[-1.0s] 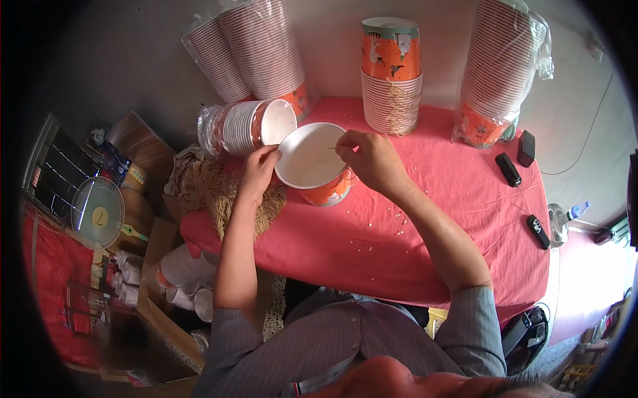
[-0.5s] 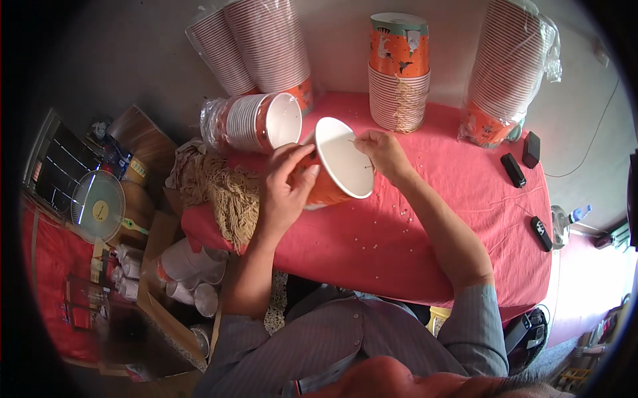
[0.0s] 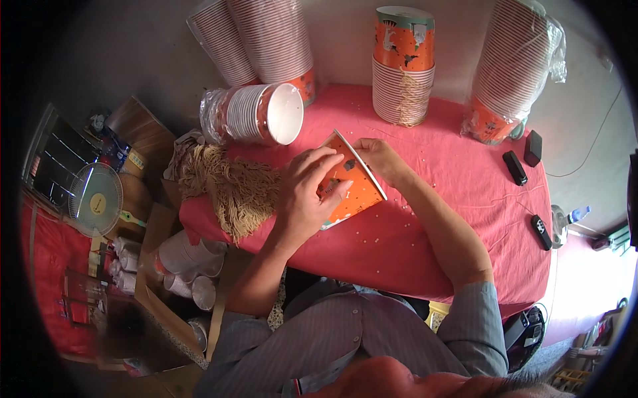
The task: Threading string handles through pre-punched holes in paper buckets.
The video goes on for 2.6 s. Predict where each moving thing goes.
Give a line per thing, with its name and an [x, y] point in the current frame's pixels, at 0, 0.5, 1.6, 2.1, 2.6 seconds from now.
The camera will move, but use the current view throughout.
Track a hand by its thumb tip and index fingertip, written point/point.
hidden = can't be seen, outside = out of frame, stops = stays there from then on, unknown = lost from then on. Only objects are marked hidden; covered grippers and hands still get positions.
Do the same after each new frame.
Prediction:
orange paper bucket with white interior: [344, 182] [348, 174] [334, 176] [331, 173] [327, 155]
tan string handle: [359, 149] [360, 134] [344, 137] [334, 140] [303, 172]
left hand: [343, 182]/[339, 156] [324, 185]/[324, 166] [299, 203]/[295, 189] [305, 191]/[302, 185] [300, 186]/[299, 178]
right hand: [348, 150]/[346, 155] [358, 138]/[357, 139] [351, 139]/[354, 136] [344, 145]/[345, 140] [326, 190]/[321, 175]

